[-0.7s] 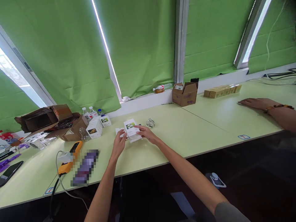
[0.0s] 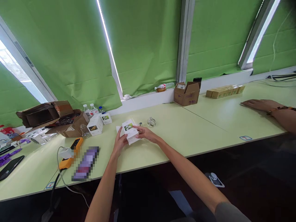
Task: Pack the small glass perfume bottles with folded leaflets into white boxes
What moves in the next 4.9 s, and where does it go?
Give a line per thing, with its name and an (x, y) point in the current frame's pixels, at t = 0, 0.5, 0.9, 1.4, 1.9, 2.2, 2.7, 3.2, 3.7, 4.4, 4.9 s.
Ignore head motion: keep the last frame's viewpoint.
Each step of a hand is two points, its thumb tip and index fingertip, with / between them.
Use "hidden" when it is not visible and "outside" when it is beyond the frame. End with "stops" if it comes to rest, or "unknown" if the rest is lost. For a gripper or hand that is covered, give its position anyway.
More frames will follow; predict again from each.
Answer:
left hand: (128, 135)/(123, 128) (128, 136)/(128, 128) (131, 138)/(126, 128) (131, 137)/(126, 129) (131, 137)/(127, 129) (129, 135)/(126, 128) (132, 139)/(126, 128) stops

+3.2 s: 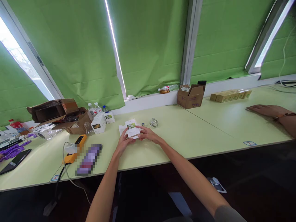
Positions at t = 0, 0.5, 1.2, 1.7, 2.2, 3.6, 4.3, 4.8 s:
left hand: (133, 138)/(128, 128) (133, 137)/(128, 128) (133, 136)/(128, 128) (133, 136)/(131, 130) (131, 135)/(130, 129) (134, 138)/(132, 134) (135, 139)/(134, 136) (136, 140)/(129, 131)
right hand: (139, 137)/(136, 127) (139, 136)/(136, 127) (139, 137)/(136, 127) (139, 134)/(136, 129) (139, 134)/(137, 128) (141, 137)/(138, 134) (139, 135)/(138, 132) (137, 138)/(134, 134)

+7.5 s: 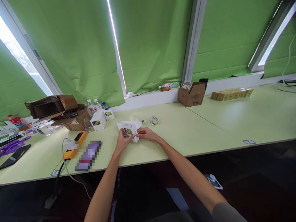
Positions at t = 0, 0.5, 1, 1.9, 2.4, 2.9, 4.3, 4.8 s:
white perfume box with green picture: (128, 129) (107, 128) (119, 128) stops
white paper leaflet: (135, 125) (135, 125) (135, 125) (134, 127) (134, 128) (136, 128) (139, 131) (135, 119)
left hand: (134, 135)/(128, 128) (116, 130)/(100, 130) (119, 137)/(109, 132) (134, 138)/(131, 133) (134, 138)/(132, 132) (130, 134)/(128, 131) (125, 131)/(128, 131) (132, 134)/(130, 131)
right hand: (137, 136)/(135, 135) (138, 136)/(136, 134) (138, 137)/(136, 134) (139, 133)/(139, 127) (139, 133)/(138, 126) (144, 124)/(143, 122) (151, 119)/(149, 119) (150, 119)/(148, 117)

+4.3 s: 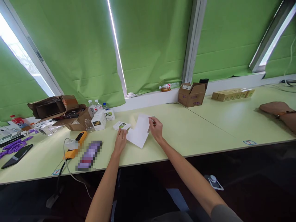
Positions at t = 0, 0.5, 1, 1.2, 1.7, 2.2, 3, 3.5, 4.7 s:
white paper leaflet: (139, 131) (135, 119) (125, 130) (124, 128) (124, 127) (126, 129) (125, 128) (127, 130) (133, 130)
left hand: (125, 132)/(128, 132) (132, 134)/(130, 131) (135, 136)/(132, 130) (132, 133)/(132, 132) (127, 130)/(127, 130) (127, 131)/(126, 130) (129, 133)/(127, 130) (131, 135)/(129, 130) (133, 134)/(130, 131)
right hand: (151, 120)/(149, 119) (150, 120)/(148, 117) (141, 126)/(139, 124) (141, 126)/(138, 126) (138, 132)/(136, 129) (138, 132)/(136, 130) (139, 128)/(137, 132) (138, 132)/(140, 135) (140, 131)/(140, 131)

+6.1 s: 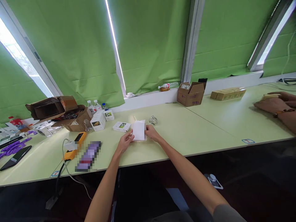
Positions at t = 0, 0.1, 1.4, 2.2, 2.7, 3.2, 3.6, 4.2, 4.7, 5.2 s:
right hand: (142, 132)/(142, 133) (142, 132)/(142, 132) (140, 125)/(140, 132) (140, 126)/(140, 132) (139, 126)/(140, 132) (139, 128)/(141, 133) (138, 131)/(138, 132) stops

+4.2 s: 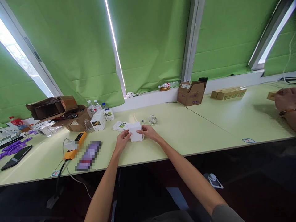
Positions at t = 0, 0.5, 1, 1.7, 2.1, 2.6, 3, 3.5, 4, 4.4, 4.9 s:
white perfume box with green picture: (120, 126) (120, 126) (120, 126) (120, 126) (120, 126) (122, 127) (123, 129) (126, 132) (125, 132) (129, 134) (131, 131)
white paper leaflet: (136, 131) (136, 131) (135, 130) (135, 130) (138, 129) (138, 128) (139, 128) (142, 122) (142, 121) stops
left hand: (131, 134)/(131, 130) (133, 136)/(132, 131) (132, 135)/(131, 130) (133, 135)/(132, 131) (128, 134)/(125, 129) (131, 136)/(126, 128) (128, 135)/(127, 131) (124, 132)/(124, 131) (121, 127)/(122, 126) (127, 130)/(122, 125) (129, 130)/(126, 125)
right hand: (138, 133)/(137, 130) (138, 134)/(139, 135) (139, 132)/(139, 132) (139, 133)/(139, 131) (141, 130)/(141, 130) (141, 129)/(143, 130) (142, 128)/(144, 130) (145, 123)/(145, 125) (145, 122)/(145, 124) stops

